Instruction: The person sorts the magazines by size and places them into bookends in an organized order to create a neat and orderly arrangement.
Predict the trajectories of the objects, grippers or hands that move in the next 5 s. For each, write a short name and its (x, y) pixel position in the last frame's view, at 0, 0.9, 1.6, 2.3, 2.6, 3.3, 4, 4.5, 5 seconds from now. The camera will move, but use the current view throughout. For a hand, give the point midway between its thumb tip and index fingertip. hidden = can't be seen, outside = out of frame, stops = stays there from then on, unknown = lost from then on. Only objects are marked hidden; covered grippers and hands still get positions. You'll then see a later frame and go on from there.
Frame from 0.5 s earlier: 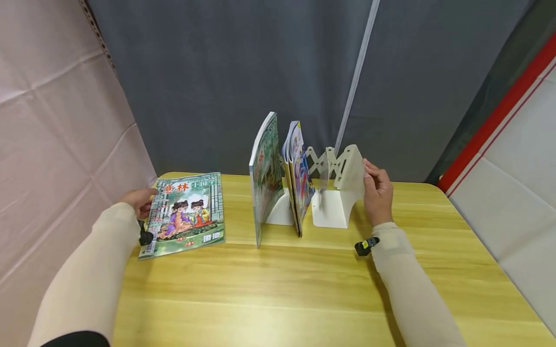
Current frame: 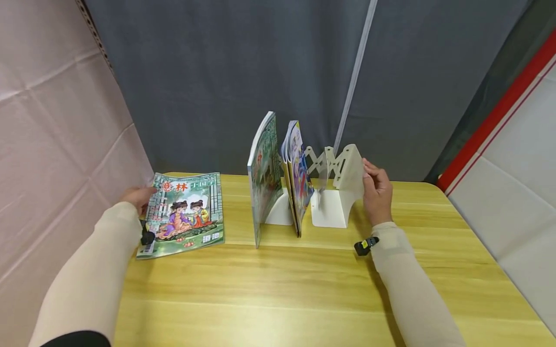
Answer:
green illustrated magazine: (183, 214) hidden (187, 212) (187, 209) (187, 209) (199, 196) (196, 193) (188, 166) (195, 166)
right hand: (367, 171) (367, 171) (367, 171) (367, 171) (366, 171) (359, 170) (357, 169) (336, 164) (335, 165)

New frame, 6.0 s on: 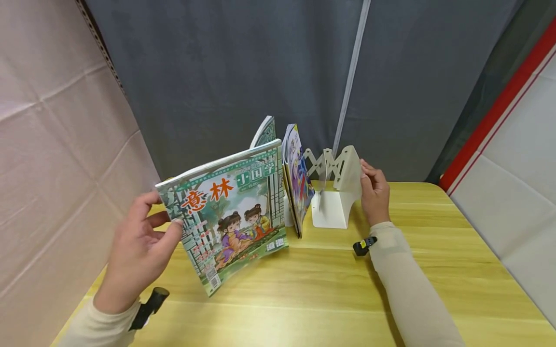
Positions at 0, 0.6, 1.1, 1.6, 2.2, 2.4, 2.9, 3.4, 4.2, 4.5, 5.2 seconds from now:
green illustrated magazine: (266, 133) (266, 133) hidden hidden (236, 149) (227, 153) (228, 184) (234, 185) (232, 189) (231, 191) (238, 192)
green illustrated magazine: (233, 215) (230, 216) (239, 206) (247, 202) (253, 198) (251, 201) (254, 199) (258, 198) (256, 197) (255, 199) (259, 195)
left hand: (173, 211) (172, 211) (193, 205) (210, 198) (222, 196) (222, 196) (227, 188) (240, 200) (239, 198) (236, 170) (237, 158)
right hand: (364, 171) (374, 189) (379, 193) (382, 196) stops

